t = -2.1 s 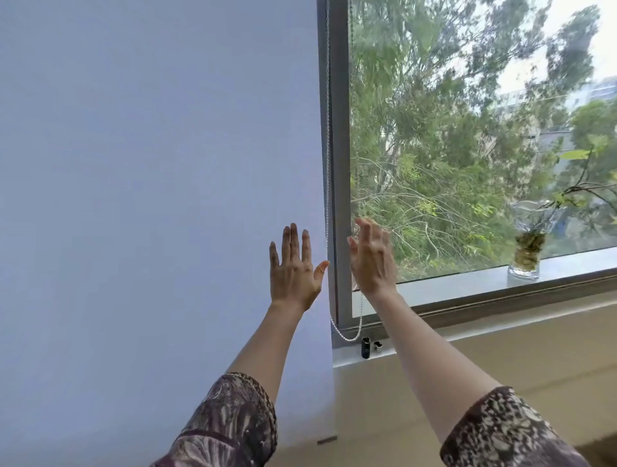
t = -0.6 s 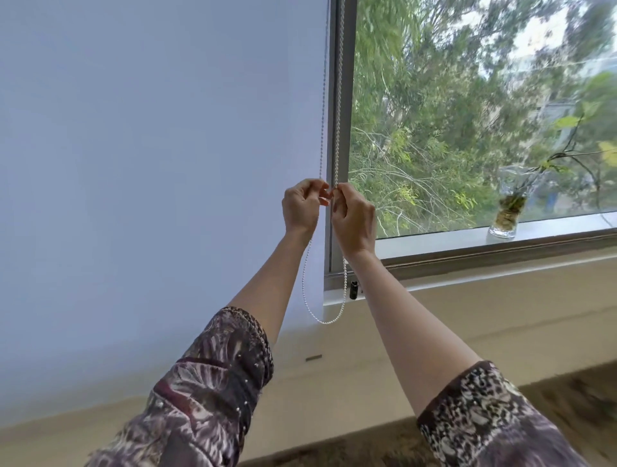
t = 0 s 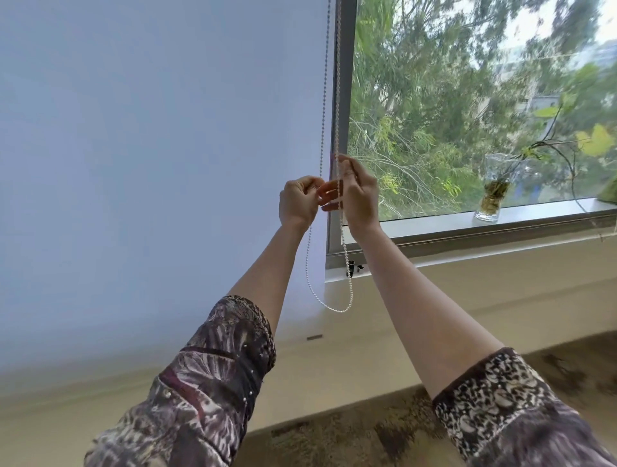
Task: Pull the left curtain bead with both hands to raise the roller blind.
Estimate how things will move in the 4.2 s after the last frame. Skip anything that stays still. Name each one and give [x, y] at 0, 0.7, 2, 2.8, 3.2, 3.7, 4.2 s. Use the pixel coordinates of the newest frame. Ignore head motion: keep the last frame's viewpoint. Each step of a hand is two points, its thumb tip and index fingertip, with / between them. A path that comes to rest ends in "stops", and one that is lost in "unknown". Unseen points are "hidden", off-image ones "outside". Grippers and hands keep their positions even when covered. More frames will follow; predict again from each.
white bead chain loop: [331, 173] [335, 180] [348, 199] [323, 184] [325, 174] [322, 141] [323, 152]
pale roller blind: [159, 183] [137, 179] [127, 172] [135, 155] [127, 151] [115, 142] [96, 122]
left hand: [315, 188]/[325, 190] [328, 219]/[338, 227] [352, 189]/[353, 184] [330, 215]/[335, 222] [321, 232]/[330, 237] [315, 248]/[317, 248] [318, 177]/[322, 179]
right hand: [345, 167]/[334, 158] [334, 169]/[334, 162] [361, 206]/[356, 209] [333, 271]/[329, 270] [334, 173]/[330, 173] [325, 152]/[313, 153] [325, 221]/[312, 221]

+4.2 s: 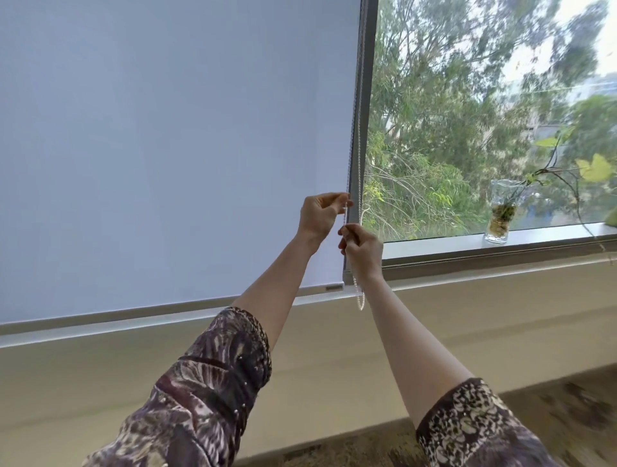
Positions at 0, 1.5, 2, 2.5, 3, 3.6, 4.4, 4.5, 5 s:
white bead chain loop: [349, 178] [352, 144] [372, 147] [402, 132] [390, 116] [386, 112] [393, 112] [391, 114] [390, 129]
pale roller blind: [175, 154] [151, 122] [123, 70] [110, 0] outside outside outside outside outside
left hand: [345, 198]/[347, 201] [341, 256]/[347, 264] [348, 213]/[347, 213] [397, 189]/[396, 190] [375, 235]/[382, 238] [375, 295]/[387, 299] [389, 174]/[390, 177] [387, 188]/[388, 188] [378, 261]/[395, 263]
right hand: [349, 237]/[338, 236] [351, 148]/[337, 152] [374, 213]/[364, 218] [387, 280]/[381, 295] [423, 226]/[403, 235] [403, 156]/[381, 161] [374, 287]/[363, 302] [373, 293]/[361, 310] [411, 208]/[390, 212]

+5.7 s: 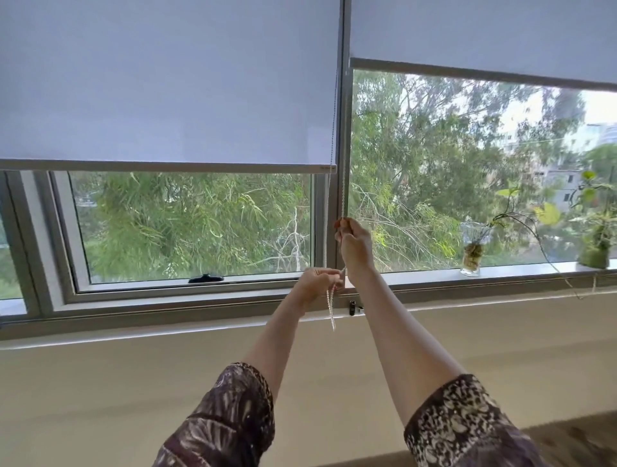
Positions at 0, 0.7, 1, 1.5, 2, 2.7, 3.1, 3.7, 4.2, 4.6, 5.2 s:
white bead chain loop: [337, 193] [336, 177] [331, 178] [326, 180] [340, 182] [334, 179] [338, 183] [338, 186] [343, 180] [339, 185] [332, 182]
pale roller blind: [169, 85] [177, 53] [177, 51] [166, 46] [154, 38] [164, 26] [184, 25] [172, 12] [160, 4] [230, 2] hidden
left hand: [336, 279]/[343, 277] [338, 197]/[340, 198] [329, 222]/[332, 221] [327, 266]/[333, 264] [340, 287]/[348, 293] [328, 211]/[331, 214] [333, 227]/[335, 222] [330, 272]/[336, 270] [341, 290]/[342, 289] [326, 224]/[331, 227] [331, 216]/[334, 215]
right hand: [344, 227]/[333, 227] [331, 281]/[323, 288] [327, 296]/[316, 301] [338, 226]/[331, 230] [341, 204]/[329, 206] [331, 263]/[323, 272] [334, 288]/[327, 297] [349, 235]/[339, 238] [343, 202]/[332, 204] [335, 233]/[325, 239] [330, 278]/[320, 284]

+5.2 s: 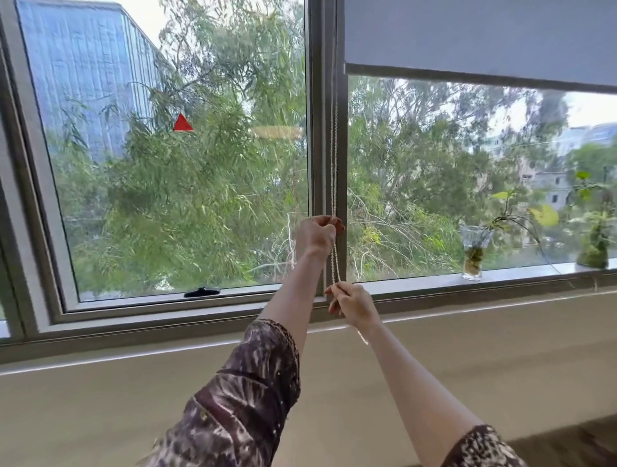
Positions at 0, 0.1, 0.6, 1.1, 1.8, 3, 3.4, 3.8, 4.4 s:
white bead chain loop: [335, 188] [334, 189] [328, 196] [338, 192] [332, 182] [331, 157] [341, 140] [335, 150] [338, 117]
left hand: [334, 223]/[337, 222] [336, 232]/[340, 230] [345, 294]/[353, 296] [334, 281]/[336, 280] [334, 227]/[337, 226] [318, 205]/[325, 211] [331, 186]/[334, 186] [327, 220]/[337, 210] [341, 229]/[354, 221]
right hand: [335, 289]/[325, 296] [338, 285]/[329, 287] [350, 204]/[339, 211] [339, 240]/[331, 248] [331, 286]/[323, 297] [325, 218]/[313, 225] [324, 253]/[315, 263] [347, 236]/[334, 242] [349, 182]/[339, 190]

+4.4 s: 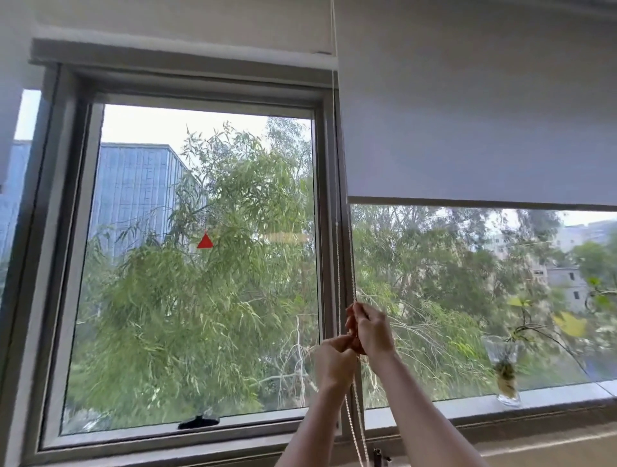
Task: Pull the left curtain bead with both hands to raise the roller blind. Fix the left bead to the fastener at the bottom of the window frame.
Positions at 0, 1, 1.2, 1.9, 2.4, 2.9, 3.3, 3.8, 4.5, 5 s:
white bead chain loop: [342, 250] [363, 297] [363, 314] [347, 325] [344, 327] [351, 336] [352, 341] [347, 349] [347, 361] [347, 372]
left hand: [352, 356]/[365, 348] [370, 375]/[381, 367] [367, 401]/[376, 393] [358, 429]/[362, 429] [351, 438]/[352, 439] [340, 441]/[345, 436] [351, 429]/[351, 424] [352, 418]/[353, 414] [350, 425]/[354, 423] [351, 433]/[355, 434]
right hand: [356, 308]/[347, 317] [371, 322]/[362, 328] [367, 351]/[359, 357] [354, 394]/[349, 401] [348, 408]/[343, 415] [346, 434]/[341, 439] [351, 433]/[344, 431] [351, 433]/[344, 430] [362, 429]/[358, 424] [397, 453]/[388, 446]

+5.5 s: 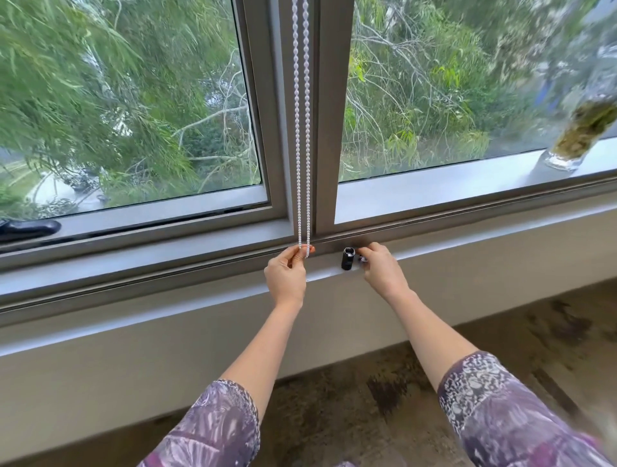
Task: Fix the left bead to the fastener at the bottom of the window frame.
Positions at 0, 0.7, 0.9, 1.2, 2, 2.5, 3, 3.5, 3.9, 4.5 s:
white bead chain loop: [303, 135] [302, 129] [301, 129] [299, 142] [334, 148] [382, 144] [386, 144] [357, 151] [337, 155] [313, 158]
small black fastener cap: [362, 258] [320, 239] [308, 233] [309, 245] [327, 251] [364, 243] [366, 240] [342, 249] [323, 256] [298, 264]
black cylindrical fastener body: [348, 259] [348, 259] [348, 259] [348, 259] [348, 259] [348, 259] [347, 256] [335, 261] [314, 267] [293, 275]
left hand: [303, 249]/[307, 247] [307, 241]/[304, 236] [301, 245]/[301, 245] [302, 256]/[301, 252] [314, 259]/[313, 254] [348, 267]/[335, 254] [354, 262]/[347, 252] [347, 265]/[333, 262] [329, 271]/[317, 262] [304, 275]/[293, 273]
right hand: [370, 264]/[359, 255] [314, 245]/[310, 229] [304, 240]/[305, 224] [307, 254]/[306, 240] [329, 257]/[327, 253] [367, 249]/[363, 243] [366, 247]/[362, 238] [343, 256]/[338, 246] [323, 264]/[321, 254] [295, 270]/[295, 261]

